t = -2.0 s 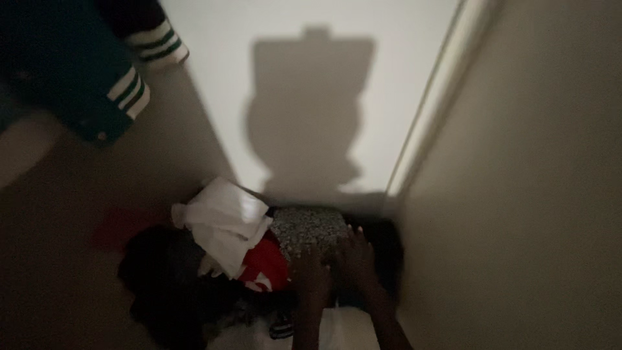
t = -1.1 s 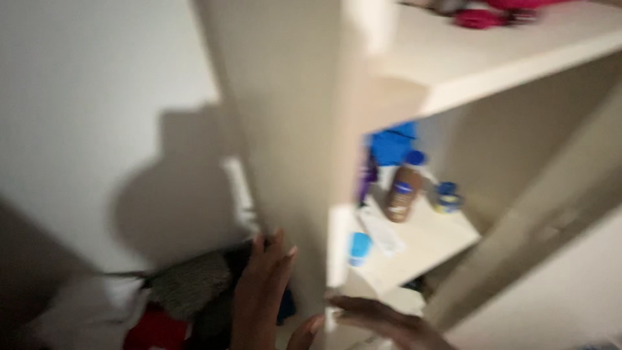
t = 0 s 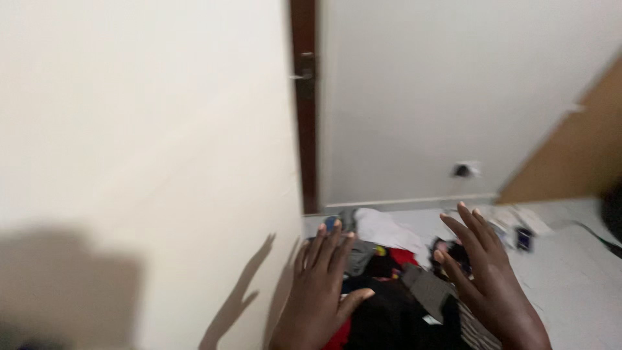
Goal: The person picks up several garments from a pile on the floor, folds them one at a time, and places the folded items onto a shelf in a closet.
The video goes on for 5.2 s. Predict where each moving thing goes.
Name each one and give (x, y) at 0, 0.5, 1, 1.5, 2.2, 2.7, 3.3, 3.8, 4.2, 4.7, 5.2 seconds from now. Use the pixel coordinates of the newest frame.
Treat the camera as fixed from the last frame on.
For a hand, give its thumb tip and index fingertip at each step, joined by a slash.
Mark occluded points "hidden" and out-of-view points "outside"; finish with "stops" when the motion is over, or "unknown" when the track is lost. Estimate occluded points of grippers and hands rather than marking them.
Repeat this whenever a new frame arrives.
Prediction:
left hand: (375, 292)/(349, 235) (442, 242)/(435, 193) (503, 254)/(507, 214) (600, 245)/(609, 207) outside outside outside outside outside outside (605, 267)/(587, 274)
right hand: (435, 255)/(444, 218) (527, 252)/(550, 223) outside outside outside outside outside outside outside outside (577, 224)/(558, 222)

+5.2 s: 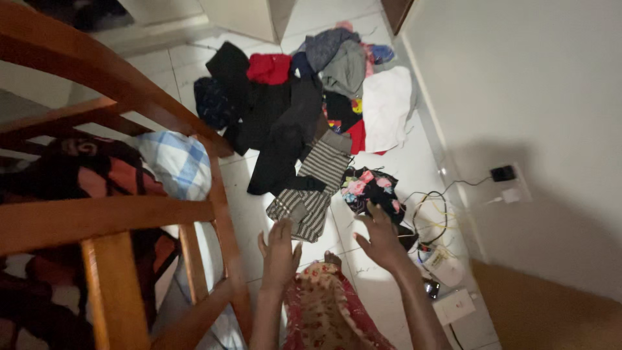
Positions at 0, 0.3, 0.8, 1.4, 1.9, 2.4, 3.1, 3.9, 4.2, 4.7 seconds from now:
brown and white chevron knit sweater: (311, 190) (311, 190) (317, 198) (309, 200) (304, 203) (314, 156) (326, 181) (326, 157) (358, 188) (360, 192)
left hand: (299, 245)/(289, 222) (313, 247)/(301, 231) (315, 231)/(306, 214) (314, 237)/(308, 224) (319, 231)/(295, 218) (306, 228)/(304, 224) (343, 201)/(352, 202) (280, 190)/(275, 182) (372, 278)/(317, 191) (403, 264)/(399, 231)
right hand: (356, 236)/(358, 217) (346, 234)/(347, 227) (325, 213)/(328, 199) (313, 203)/(315, 198) (310, 179)/(313, 182) (326, 159)/(326, 149) (435, 242)/(445, 227) (442, 208)/(435, 183) (446, 244)/(418, 221) (476, 283)/(485, 271)

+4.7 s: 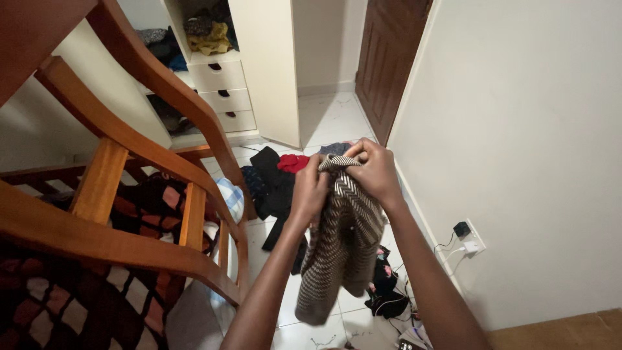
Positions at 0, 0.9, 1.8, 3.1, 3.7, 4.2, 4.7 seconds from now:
brown and white chevron knit sweater: (342, 228) (327, 208) (330, 203) (318, 211) (343, 208) (348, 190) (346, 190)
left hand: (325, 169)/(324, 158) (285, 158)/(283, 155) (299, 164)/(296, 169) (332, 159)/(330, 152) (312, 190)/(309, 172) (318, 192)/(307, 162) (304, 161)/(294, 155)
right hand: (347, 163)/(347, 155) (374, 168)/(369, 172) (385, 161)/(379, 174) (339, 178)/(340, 158) (355, 163)/(348, 143) (386, 145)/(386, 130) (375, 145)/(391, 135)

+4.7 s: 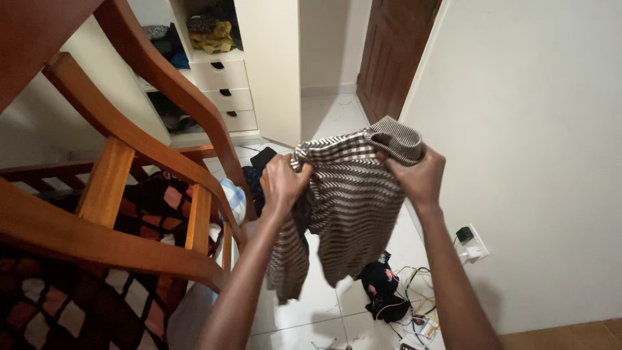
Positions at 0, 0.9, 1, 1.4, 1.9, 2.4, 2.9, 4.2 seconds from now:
brown and white chevron knit sweater: (348, 199) (350, 207) (357, 207) (373, 212) (349, 198) (340, 203) (345, 213) (357, 191)
left hand: (305, 168)/(294, 162) (314, 187)/(310, 170) (319, 192)/(313, 182) (332, 172)/(323, 174) (345, 159)/(341, 170) (359, 196)/(356, 165) (327, 145)/(347, 149) (340, 207)/(325, 183)
right hand: (380, 156)/(395, 147) (369, 150)/(372, 136) (371, 147)/(374, 136) (400, 151)/(408, 138) (352, 168)/(361, 152) (379, 175)/(365, 146) (361, 190)/(361, 167) (383, 155)/(382, 145)

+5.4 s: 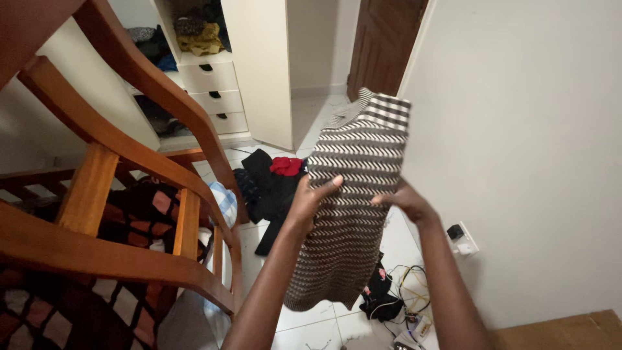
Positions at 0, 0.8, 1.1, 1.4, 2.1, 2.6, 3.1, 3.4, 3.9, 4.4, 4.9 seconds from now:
brown and white chevron knit sweater: (350, 199) (346, 225) (347, 254) (357, 265) (347, 264) (355, 258) (355, 238) (358, 225) (341, 235) (336, 233) (323, 235)
left hand: (341, 182)/(341, 173) (326, 210)/(340, 212) (314, 226)/(325, 224) (329, 230)/(342, 232) (320, 207)/(334, 209) (326, 246)/(324, 230) (306, 256)/(304, 245) (296, 234)/(303, 240) (287, 233)/(319, 226) (288, 229)/(310, 220) (291, 227)/(313, 219)
right hand: (372, 200)/(371, 168) (358, 173)/(369, 177) (358, 179)/(382, 162) (345, 187)/(331, 203) (364, 241)/(344, 248) (364, 245)/(346, 247) (366, 226)/(350, 226) (355, 227)/(341, 226) (336, 249)/(326, 244) (353, 257)/(345, 250) (372, 252)/(365, 251)

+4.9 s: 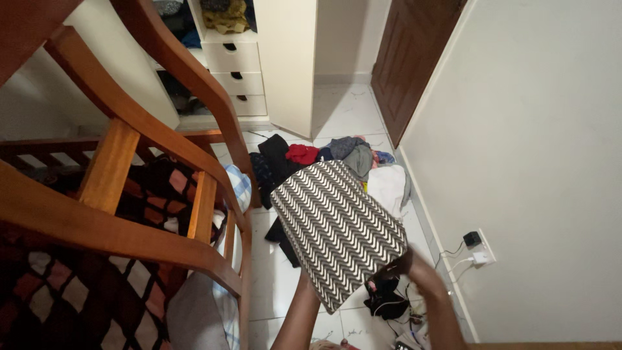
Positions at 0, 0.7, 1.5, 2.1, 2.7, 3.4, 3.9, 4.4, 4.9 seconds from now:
brown and white chevron knit sweater: (338, 231) (350, 250) (327, 236) (335, 243) (347, 220) (341, 217) (337, 194) (307, 135) (285, 88)
left hand: (306, 222)/(329, 215) (318, 227)/(339, 217) (311, 220)/(332, 207) (314, 220)/(338, 219) (292, 191)/(313, 201) (318, 201)/(311, 203) (308, 180)/(302, 184) (274, 121)/(283, 129) (254, 65)/(261, 79)
right hand: (387, 252)/(380, 250) (323, 208)/(349, 185) (320, 218)/(342, 188) (311, 239)/(319, 201) (383, 194)/(365, 194) (368, 198)/(353, 199) (361, 173)/(347, 176) (326, 112)/(316, 120) (305, 74)/(298, 83)

